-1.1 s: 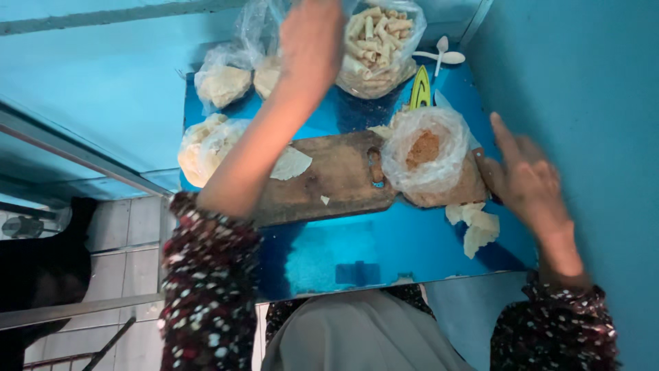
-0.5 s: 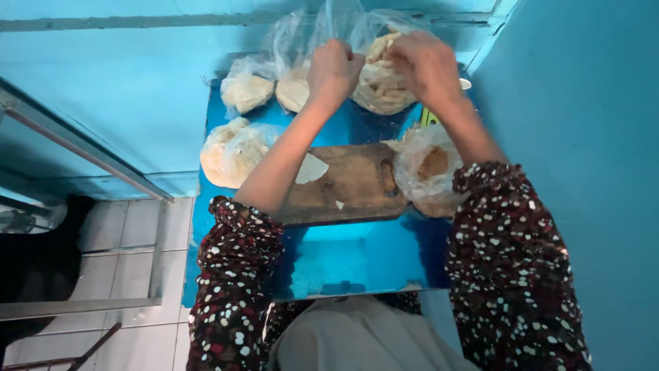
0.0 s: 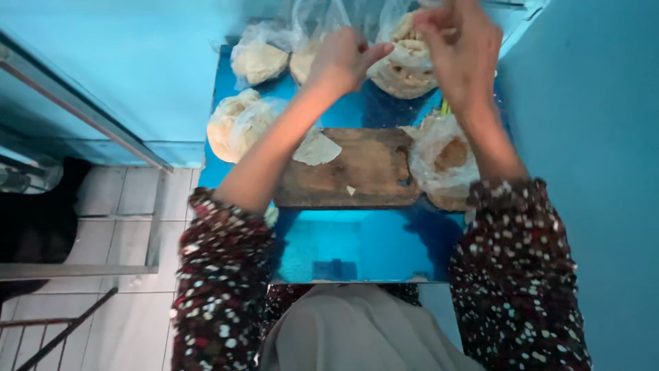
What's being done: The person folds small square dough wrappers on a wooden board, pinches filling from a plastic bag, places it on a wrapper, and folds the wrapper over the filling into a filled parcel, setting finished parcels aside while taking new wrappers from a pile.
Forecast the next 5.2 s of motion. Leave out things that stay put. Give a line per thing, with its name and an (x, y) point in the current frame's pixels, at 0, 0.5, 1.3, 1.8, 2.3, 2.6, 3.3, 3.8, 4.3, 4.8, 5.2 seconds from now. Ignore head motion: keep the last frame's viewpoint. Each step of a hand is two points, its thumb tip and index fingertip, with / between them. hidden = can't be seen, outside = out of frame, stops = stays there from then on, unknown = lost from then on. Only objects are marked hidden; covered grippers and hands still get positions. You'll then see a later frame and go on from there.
thin pale dough wrapper: (317, 148) (302, 146) (313, 136) (308, 175) (317, 181) stops
left hand: (395, 44)/(365, 68) (279, 184)/(269, 184) (292, 186)/(290, 183) (282, 195)/(281, 186) (314, 208)/(303, 201) (311, 212)/(302, 203) (294, 200)/(282, 195) (300, 195)/(287, 189) (300, 196)/(287, 188) (296, 195)/(294, 190) (306, 190)/(302, 186)
right hand: (417, 22)/(423, 7) (315, 162)/(301, 148) (314, 129)/(307, 105) (329, 177)/(315, 161) (349, 164)/(344, 142) (366, 137)/(360, 110) (454, 153)/(453, 131) (362, 178)/(368, 142) (328, 197)/(315, 184) (346, 180)/(346, 148) (340, 180)/(340, 152)

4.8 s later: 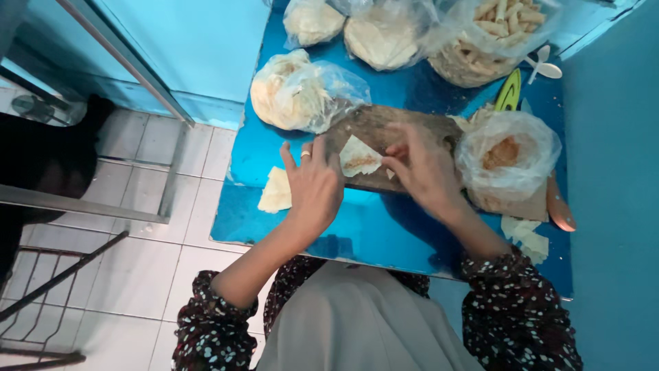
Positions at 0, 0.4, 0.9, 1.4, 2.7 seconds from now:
left hand: (331, 168)/(330, 163) (344, 165)/(341, 161) (352, 163)/(354, 154) (347, 170)/(348, 164) (339, 162)/(339, 153)
right hand: (385, 162)/(392, 128) (377, 161)/(382, 132) (375, 162)/(379, 133) (365, 161)/(378, 128) (356, 157)/(353, 134)

